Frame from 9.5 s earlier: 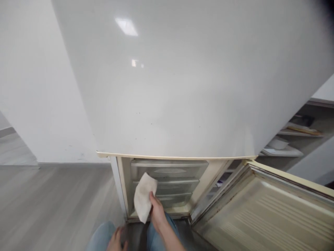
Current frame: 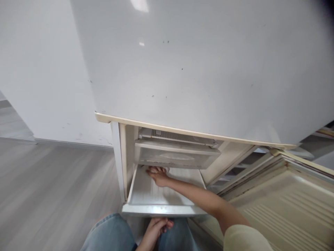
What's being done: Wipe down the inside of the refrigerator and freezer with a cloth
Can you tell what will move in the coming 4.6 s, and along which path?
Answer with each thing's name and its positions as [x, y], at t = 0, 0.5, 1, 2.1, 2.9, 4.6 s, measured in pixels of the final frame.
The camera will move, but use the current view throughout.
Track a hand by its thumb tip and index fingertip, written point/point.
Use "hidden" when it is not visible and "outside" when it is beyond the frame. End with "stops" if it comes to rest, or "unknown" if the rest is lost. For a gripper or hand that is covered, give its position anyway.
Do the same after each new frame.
white cleaning cloth: [152, 170] [158, 170] [163, 170] [179, 172] [176, 203] [173, 198]

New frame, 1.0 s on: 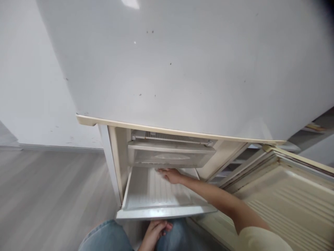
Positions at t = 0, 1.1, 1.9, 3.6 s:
white cleaning cloth: [160, 171] [176, 173] [174, 204] [170, 200]
left hand: [167, 220]/[170, 228] [167, 220]/[170, 228] [168, 223]/[172, 222] unknown
right hand: [164, 177]/[158, 171] [178, 176]/[174, 172] [164, 208]/[166, 215] [180, 222]/[167, 212]

